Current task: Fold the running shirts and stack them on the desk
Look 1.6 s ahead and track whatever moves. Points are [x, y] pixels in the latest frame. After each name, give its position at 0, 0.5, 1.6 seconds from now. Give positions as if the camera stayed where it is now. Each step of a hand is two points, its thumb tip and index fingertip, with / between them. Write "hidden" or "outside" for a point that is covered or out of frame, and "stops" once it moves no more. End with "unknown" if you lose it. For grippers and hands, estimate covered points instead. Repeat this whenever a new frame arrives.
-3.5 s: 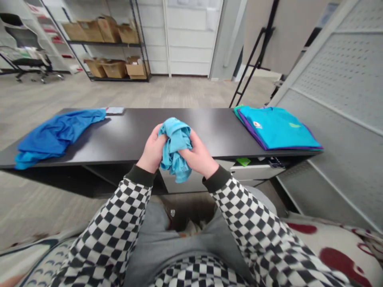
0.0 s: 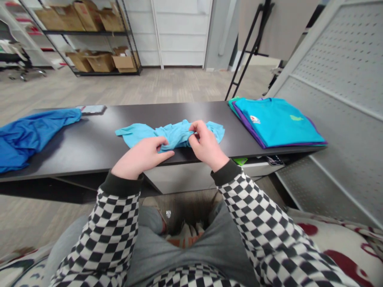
light blue running shirt: [174, 135] [177, 135] [197, 167]
left hand: [174, 153]/[167, 151] [173, 132]/[169, 141] [192, 167]/[201, 158]

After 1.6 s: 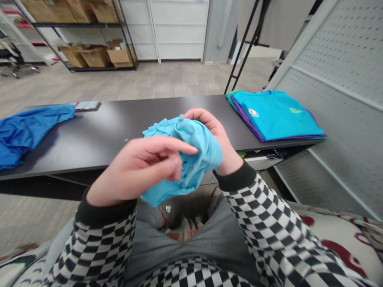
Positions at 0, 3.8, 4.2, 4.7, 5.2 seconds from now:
light blue running shirt: [191, 162] [174, 155] [163, 157] [163, 162] [161, 163]
right hand: [182, 130]/[186, 123] [229, 105]/[212, 100] [228, 100]/[216, 112] [208, 113]/[217, 125] [204, 135]/[208, 134]

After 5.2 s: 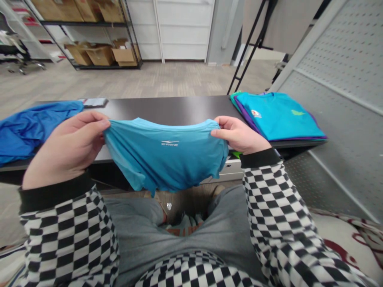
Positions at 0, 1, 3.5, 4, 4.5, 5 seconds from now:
light blue running shirt: [168, 157] [170, 149] [196, 154] [211, 146] [202, 156] [178, 148]
left hand: [114, 127]/[110, 127] [117, 117]/[112, 120] [176, 138]/[172, 127] [210, 183]/[202, 170] [173, 151]/[168, 159] [132, 112]/[135, 116]
right hand: [210, 132]/[212, 131] [213, 103]/[210, 114] [214, 118]/[209, 106] [227, 113]/[223, 97] [237, 110]/[237, 93] [233, 111]/[231, 96]

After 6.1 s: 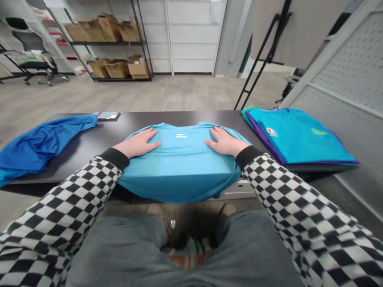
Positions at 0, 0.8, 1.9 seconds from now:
light blue running shirt: [180, 162] [181, 155] [188, 157]
right hand: [204, 141]/[209, 130] [216, 113]/[214, 113] [238, 121]/[236, 122]

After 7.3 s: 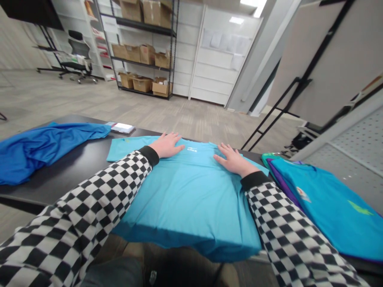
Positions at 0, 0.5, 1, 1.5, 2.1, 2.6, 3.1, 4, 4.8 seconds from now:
light blue running shirt: [190, 195] [184, 192] [181, 189] [173, 179] [182, 187] [186, 186] [187, 189] [186, 189] [175, 184]
left hand: [184, 146]/[181, 137] [183, 151]/[180, 140] [180, 151]/[177, 140] [257, 236]/[238, 241] [241, 258]/[230, 263] [245, 260]/[234, 276] [255, 249]/[247, 256] [252, 256]/[257, 228] outside/[225, 281]
right hand: [213, 156]/[216, 147] [243, 153]/[241, 154] [241, 162]/[240, 160] [238, 160]/[236, 156] stops

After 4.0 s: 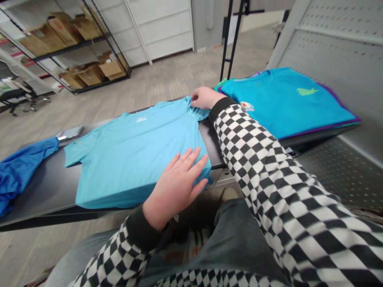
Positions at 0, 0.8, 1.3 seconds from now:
left hand: [201, 178]/[204, 156] [204, 204]/[205, 201] [194, 195]/[190, 194]

